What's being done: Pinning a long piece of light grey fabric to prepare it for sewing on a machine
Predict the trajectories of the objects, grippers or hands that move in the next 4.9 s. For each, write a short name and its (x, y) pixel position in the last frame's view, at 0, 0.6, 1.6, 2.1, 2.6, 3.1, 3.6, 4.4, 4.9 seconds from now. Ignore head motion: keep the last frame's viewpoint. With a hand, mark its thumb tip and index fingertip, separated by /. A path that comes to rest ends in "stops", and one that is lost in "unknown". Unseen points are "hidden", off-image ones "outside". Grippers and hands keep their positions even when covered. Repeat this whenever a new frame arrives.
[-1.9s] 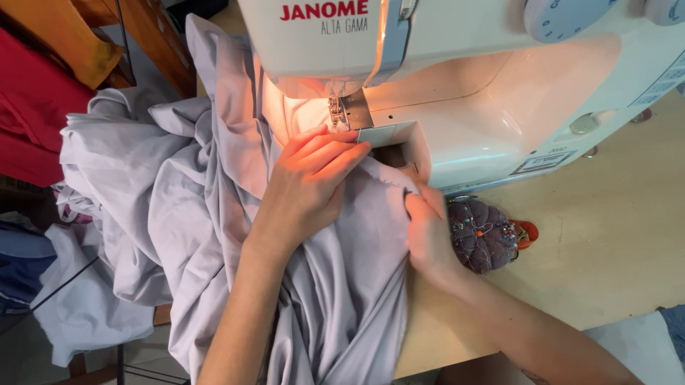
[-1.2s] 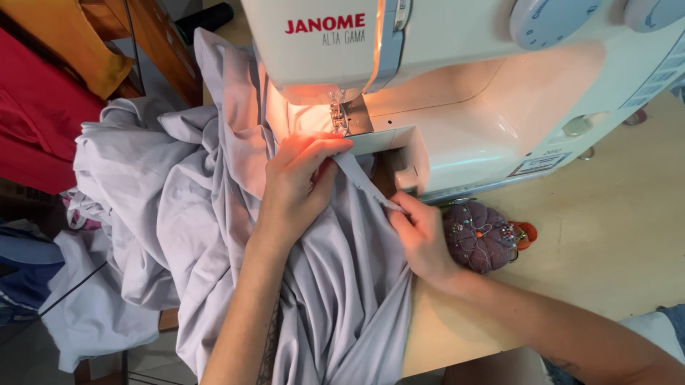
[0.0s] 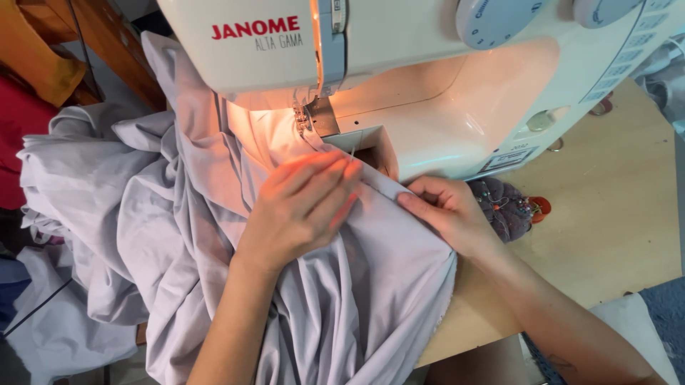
straight sewing pin: (352, 153) (361, 182) hidden hidden hidden hidden hidden (357, 182) hidden
left hand: (350, 191)/(354, 164) (352, 202)/(359, 195) (349, 214)/(357, 199) (353, 222)/(362, 208) (348, 220)/(359, 204) (344, 198)/(353, 194) (350, 219)/(358, 201) (353, 206)/(355, 196) (367, 202)/(380, 177)
right hand: (403, 199)/(402, 208) (403, 203)/(404, 201) (410, 196)/(409, 178) (412, 197)/(409, 181) (410, 208)/(405, 193) (416, 211)/(403, 197) (419, 199)/(410, 183) (406, 216)/(392, 192) (404, 222)/(389, 196)

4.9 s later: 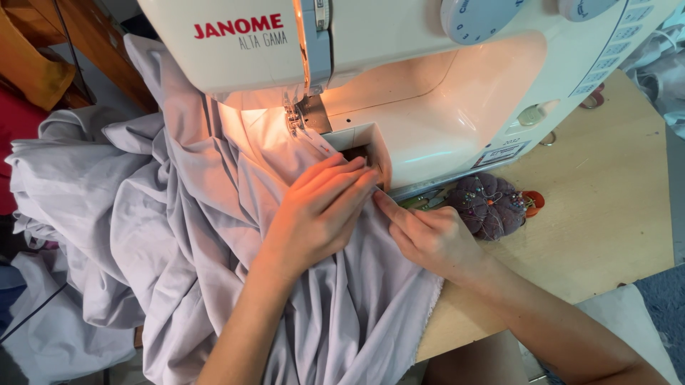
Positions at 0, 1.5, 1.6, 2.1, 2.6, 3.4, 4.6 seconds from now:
light grey fabric: (214, 221) (216, 221) (216, 222) (217, 221) (215, 222) (207, 223) (184, 235)
left hand: (359, 199)/(371, 173) (363, 193)/(363, 174) (364, 188)/(347, 179) (364, 187)/(351, 178) (365, 193)/(350, 185) (327, 177)/(335, 184) (219, 127)/(228, 141)
right hand: (398, 218)/(382, 192) (396, 207)/(394, 212) (397, 205)/(398, 212) (398, 201)/(400, 211) (385, 200)/(389, 209) (355, 190)/(354, 201) (336, 225)/(328, 235)

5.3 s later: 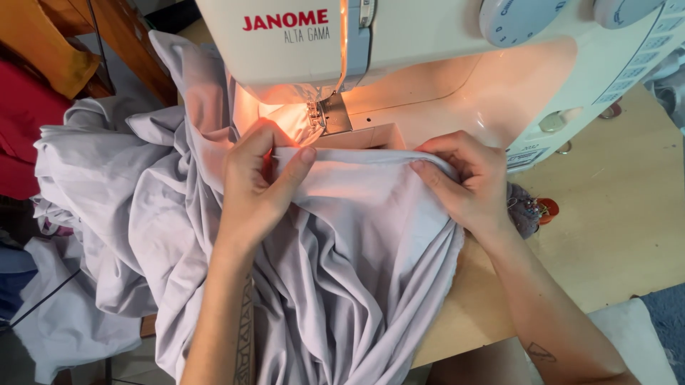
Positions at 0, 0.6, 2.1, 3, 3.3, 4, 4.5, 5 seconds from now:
light grey fabric: (209, 219) (229, 217) (214, 220) (204, 220) (204, 221) (205, 218) (209, 215) (210, 214)
left hand: (311, 151)/(289, 161) (378, 181)/(362, 146) (342, 178)/(301, 178) (300, 181)/(306, 164) (326, 178)/(308, 165) (330, 191)/(303, 175) (312, 191)/(305, 172) (302, 186)/(308, 176)
right hand: (419, 161)/(425, 152) (409, 175)/(409, 169) (382, 188)/(387, 177) (402, 184)/(391, 173) (396, 189)/(389, 176) (397, 204)/(380, 196) (402, 209)/(384, 201) (408, 202)/(392, 197)

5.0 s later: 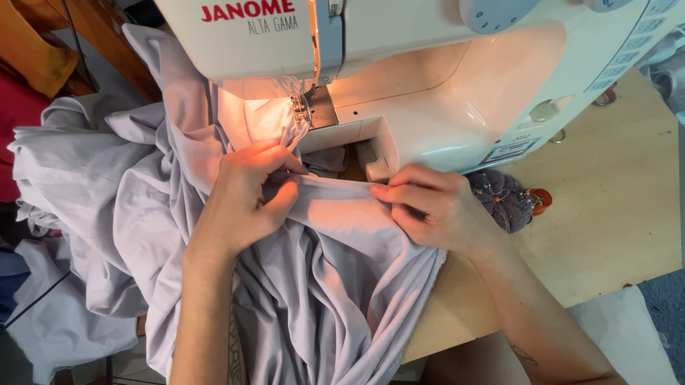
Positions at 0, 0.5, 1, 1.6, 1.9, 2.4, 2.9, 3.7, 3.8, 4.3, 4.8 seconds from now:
light grey fabric: (190, 216) (192, 218) (195, 218) (197, 216) (196, 216) (189, 218) (191, 218) (220, 217) (220, 217) (222, 215) (237, 219)
left hand: (287, 185)/(293, 174) (315, 183)/(306, 180) (319, 180)/(309, 183) (328, 188)/(317, 189) (327, 188)/(316, 190) (294, 187)/(307, 169) (282, 194)/(309, 176) (354, 178)/(340, 180) (353, 177)/(343, 178) (351, 181)/(338, 176) (358, 185)/(345, 181)
right hand: (397, 199)/(380, 194) (400, 192)/(382, 189) (401, 191)/(386, 188) (385, 191)/(394, 183) (388, 191)/(387, 190) (399, 187)/(406, 188) (400, 186)/(407, 187) (397, 191)/(405, 193) (397, 189)/(405, 191) (381, 195)/(391, 194) (439, 200)/(442, 192)

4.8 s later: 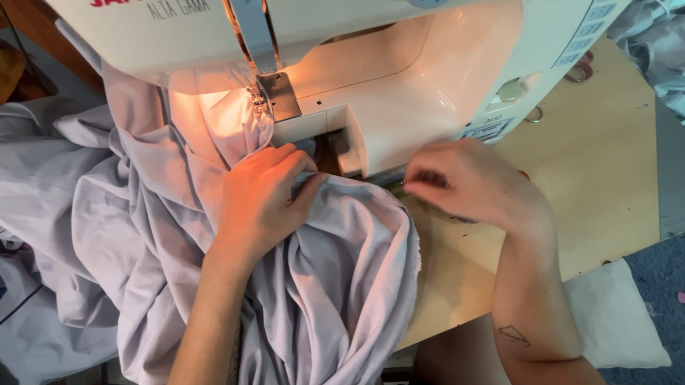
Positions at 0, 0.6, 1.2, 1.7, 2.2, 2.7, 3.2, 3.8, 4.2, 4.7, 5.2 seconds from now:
light grey fabric: (193, 225) (195, 225) (187, 226) (181, 224) (181, 224) (178, 229) stops
straight sewing pin: hidden hidden hidden (345, 175) (345, 177) (338, 179) (338, 187) (334, 183) stops
left hand: (322, 180)/(308, 176) (322, 179)/(307, 176) (318, 175)/(305, 172) (316, 175)/(303, 173) (318, 175)/(301, 175) (321, 179)/(299, 179) (322, 188)/(305, 185) (318, 179)/(302, 175) (321, 182)/(303, 181) (317, 183)/(305, 183) (304, 182)/(308, 181)
right hand: (408, 190)/(411, 181) (454, 178)/(453, 164) (387, 159)/(386, 166) (353, 172)/(351, 180) (360, 170)/(362, 179) (350, 177)/(359, 183) (332, 199)/(352, 199) (344, 187)/(355, 193) (338, 190)/(354, 190) (338, 192)/(352, 193) (335, 193)/(343, 189)

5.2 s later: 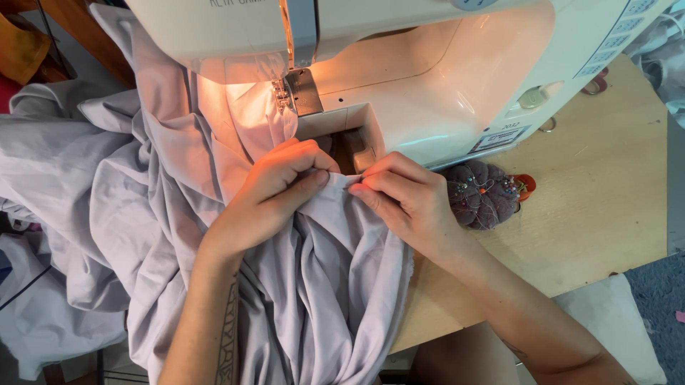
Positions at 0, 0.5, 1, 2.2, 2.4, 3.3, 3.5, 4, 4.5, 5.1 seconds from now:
light grey fabric: (198, 212) (195, 211) (178, 218) (244, 220) (257, 223) (175, 215) (178, 215) (176, 214) (178, 213) (171, 214)
straight sewing pin: (351, 180) (310, 159) (265, 136) (264, 136) hidden hidden hidden hidden hidden hidden
left hand: (326, 176)/(330, 175) (320, 179)/(296, 169) (263, 123)/(243, 139) (255, 121)/(234, 135) (252, 138)/(231, 124) (324, 180)/(280, 159) (316, 174)/(275, 167) (329, 185)/(275, 171) (315, 171)/(276, 165) (252, 175)/(272, 162)
right hand: (355, 189)/(363, 185) (353, 196)/(366, 185) (334, 228)/(333, 228) (403, 147)/(417, 156) (393, 156)/(405, 161) (380, 176)/(375, 160) (377, 179)/(371, 163) (373, 182)/(368, 162) (373, 179)/(363, 159) (385, 190)/(354, 179)

